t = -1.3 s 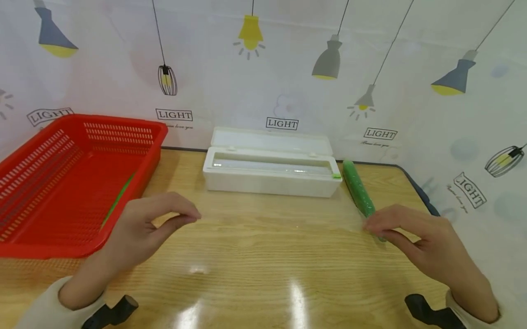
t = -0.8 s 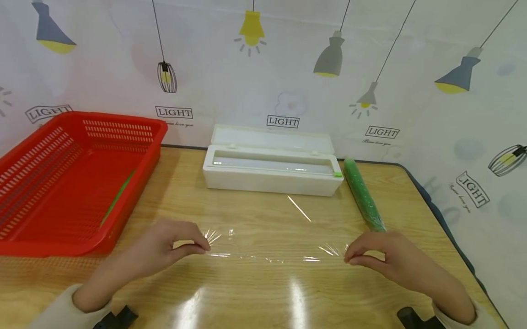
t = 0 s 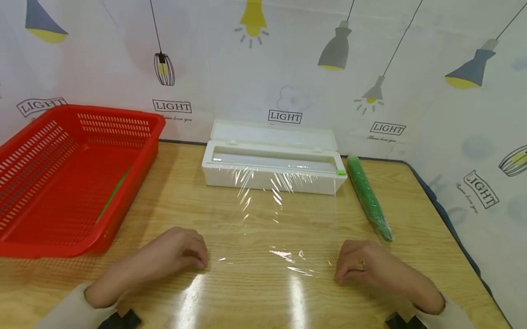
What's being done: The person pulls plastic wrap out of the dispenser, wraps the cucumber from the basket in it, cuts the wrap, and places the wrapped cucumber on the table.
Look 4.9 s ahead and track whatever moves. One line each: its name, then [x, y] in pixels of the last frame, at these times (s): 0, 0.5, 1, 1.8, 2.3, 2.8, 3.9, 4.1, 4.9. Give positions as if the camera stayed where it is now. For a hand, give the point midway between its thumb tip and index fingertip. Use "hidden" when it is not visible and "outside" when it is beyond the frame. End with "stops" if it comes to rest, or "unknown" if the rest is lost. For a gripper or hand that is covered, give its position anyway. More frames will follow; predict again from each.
left hand: [211, 262] [212, 264] [214, 261] [209, 262] [199, 230] [173, 176] [121, 118] [122, 125] [139, 148]
right hand: [335, 275] [329, 269] [325, 267] [332, 275] stops

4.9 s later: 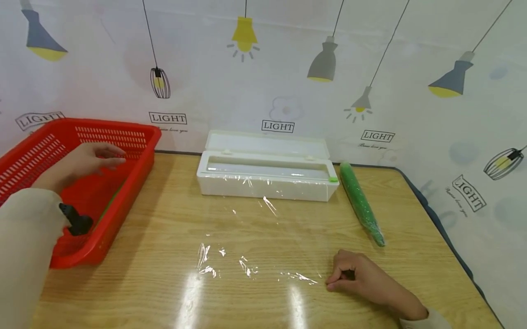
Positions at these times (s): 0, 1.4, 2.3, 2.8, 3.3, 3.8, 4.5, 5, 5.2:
green cucumber: [110, 205] [105, 201] [103, 196] [99, 187] [99, 175] [113, 166] [152, 161] [187, 172] [207, 176]
left hand: [135, 158] [136, 174] [128, 172] [123, 163] [122, 146] [144, 139] [185, 143] [217, 156] [234, 163]

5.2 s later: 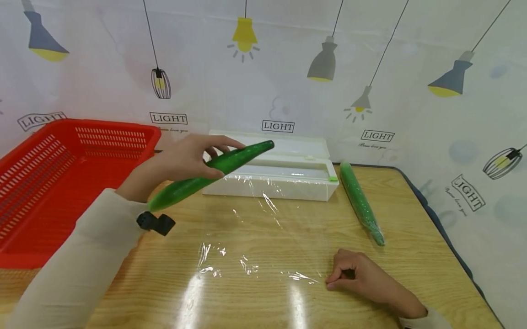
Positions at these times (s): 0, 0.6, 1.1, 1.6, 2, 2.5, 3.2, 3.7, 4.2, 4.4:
clear plastic wrap sheet: [265, 228] [266, 228] [268, 239] [272, 228] [272, 226] [272, 225] [266, 227] stops
green cucumber: [207, 175] [248, 197] [265, 226] [266, 241] [266, 245] stops
left hand: [235, 163] [273, 193] [286, 223] [289, 240] [289, 245] [288, 248] [249, 237] [213, 269] stops

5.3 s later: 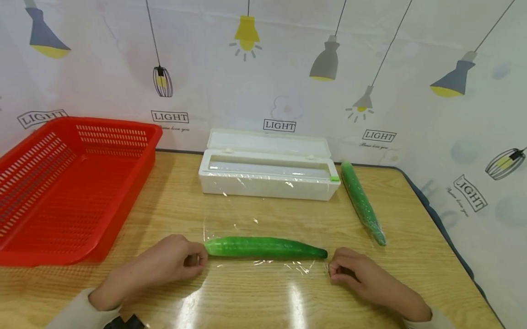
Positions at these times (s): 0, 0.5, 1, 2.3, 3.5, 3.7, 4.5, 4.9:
clear plastic wrap sheet: [267, 225] [266, 223] [267, 220] [268, 219] [268, 217] [268, 217] [268, 213] [268, 210]
green cucumber: [265, 248] [265, 248] [265, 248] [267, 247] [266, 242] [266, 242] [266, 234] [265, 231]
left hand: [206, 263] [209, 257] [210, 254] [211, 240] [224, 238] [224, 238] [224, 228] [224, 222]
right hand: [329, 272] [327, 274] [329, 262] [323, 245] [317, 251] [316, 252] [316, 238] [315, 232]

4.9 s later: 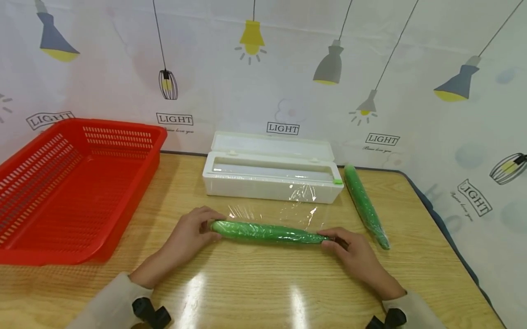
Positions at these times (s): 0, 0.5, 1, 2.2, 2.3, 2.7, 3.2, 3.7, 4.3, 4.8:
clear plastic wrap sheet: [271, 212] [271, 209] [271, 207] [271, 201] stops
green cucumber: [268, 233] [270, 228] [269, 225] [269, 213] [268, 213] [267, 208] stops
left hand: [227, 224] [227, 219] [225, 213] [226, 207] [226, 207] stops
right hand: [318, 234] [318, 228] [317, 226] [318, 216] [318, 215] [318, 213] [318, 210] [320, 208] [318, 204] [317, 205]

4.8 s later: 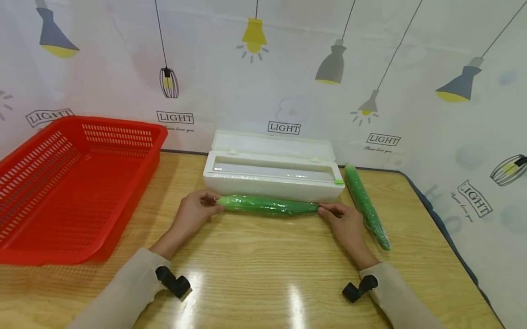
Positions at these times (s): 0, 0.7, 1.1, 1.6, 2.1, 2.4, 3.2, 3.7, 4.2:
left hand: [225, 202] [228, 194] [272, 182] [310, 175] [329, 176] [338, 180] [339, 180] [335, 181] [333, 181]
right hand: [317, 205] [337, 188] [329, 181] stops

